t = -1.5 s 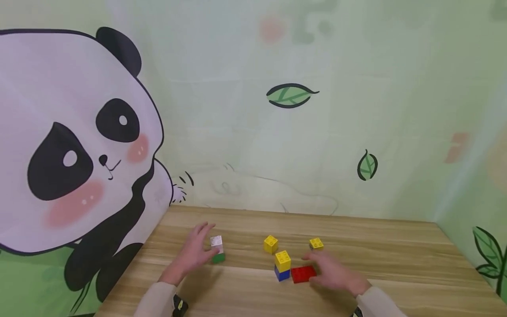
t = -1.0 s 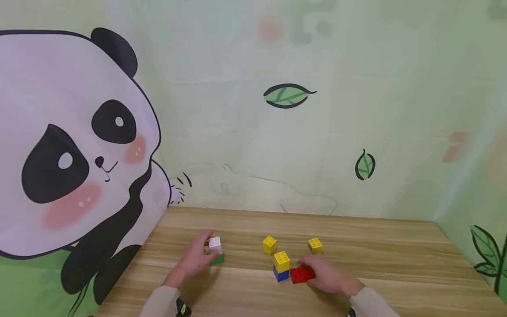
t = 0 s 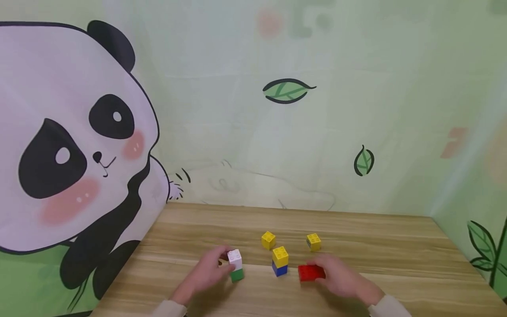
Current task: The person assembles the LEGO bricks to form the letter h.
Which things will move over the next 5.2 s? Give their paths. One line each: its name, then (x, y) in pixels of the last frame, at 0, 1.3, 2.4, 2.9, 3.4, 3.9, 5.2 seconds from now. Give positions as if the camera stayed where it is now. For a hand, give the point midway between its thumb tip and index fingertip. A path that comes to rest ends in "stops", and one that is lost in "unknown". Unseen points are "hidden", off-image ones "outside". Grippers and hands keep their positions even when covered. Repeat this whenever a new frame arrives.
white and green brick stack: (235, 264) (262, 286) (263, 294) stops
long red brick: (311, 272) (295, 278) (271, 280) stops
left hand: (235, 252) (260, 272) stops
right hand: (302, 263) (287, 269) (264, 272) stops

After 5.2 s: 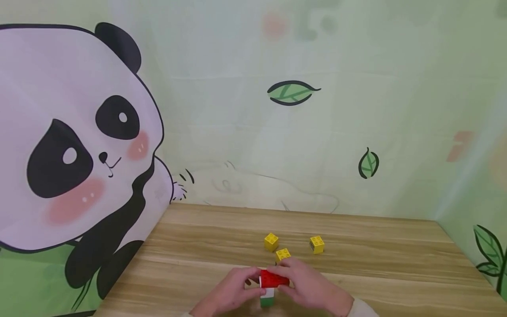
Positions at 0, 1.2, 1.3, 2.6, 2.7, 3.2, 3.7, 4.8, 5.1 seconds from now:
right hand: (267, 271) (267, 270) (267, 270) (268, 271) (268, 271) (268, 271) (267, 272) (275, 252) (282, 246)

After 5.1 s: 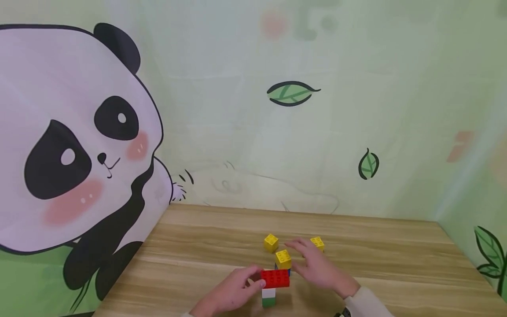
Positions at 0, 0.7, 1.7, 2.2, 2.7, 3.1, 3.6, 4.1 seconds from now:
yellow and blue brick stack: (283, 262) (283, 262) (293, 273) (298, 284) (296, 284) (294, 284) stops
left hand: (263, 270) (264, 269) (269, 270) (275, 268) stops
right hand: (282, 247) (277, 250) (284, 258) (287, 268) (284, 269) stops

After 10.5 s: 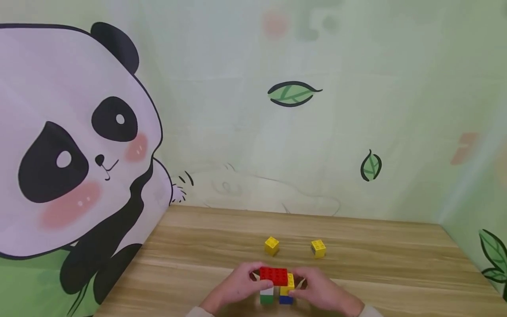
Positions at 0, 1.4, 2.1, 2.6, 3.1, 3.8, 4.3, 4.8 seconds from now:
small yellow brick: (272, 246) (272, 246) (272, 246) (271, 244) (272, 244) (280, 247) (275, 260) (272, 264)
right hand: (279, 275) (283, 281) (276, 244) (268, 238) (266, 240) (274, 240) (270, 250) (267, 256)

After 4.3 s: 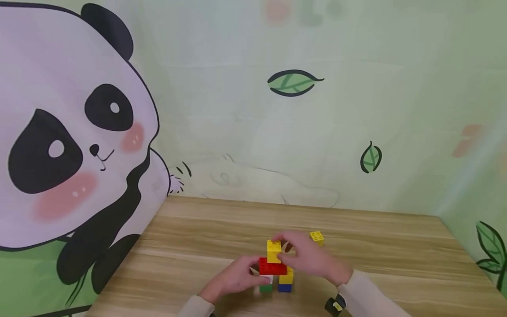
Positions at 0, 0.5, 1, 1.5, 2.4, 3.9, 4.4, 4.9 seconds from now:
small yellow brick: (274, 251) (271, 255) (271, 255) (267, 257) stops
right hand: (269, 242) (266, 247) (266, 248) (263, 250) (262, 254) (260, 253) (262, 253) (280, 245)

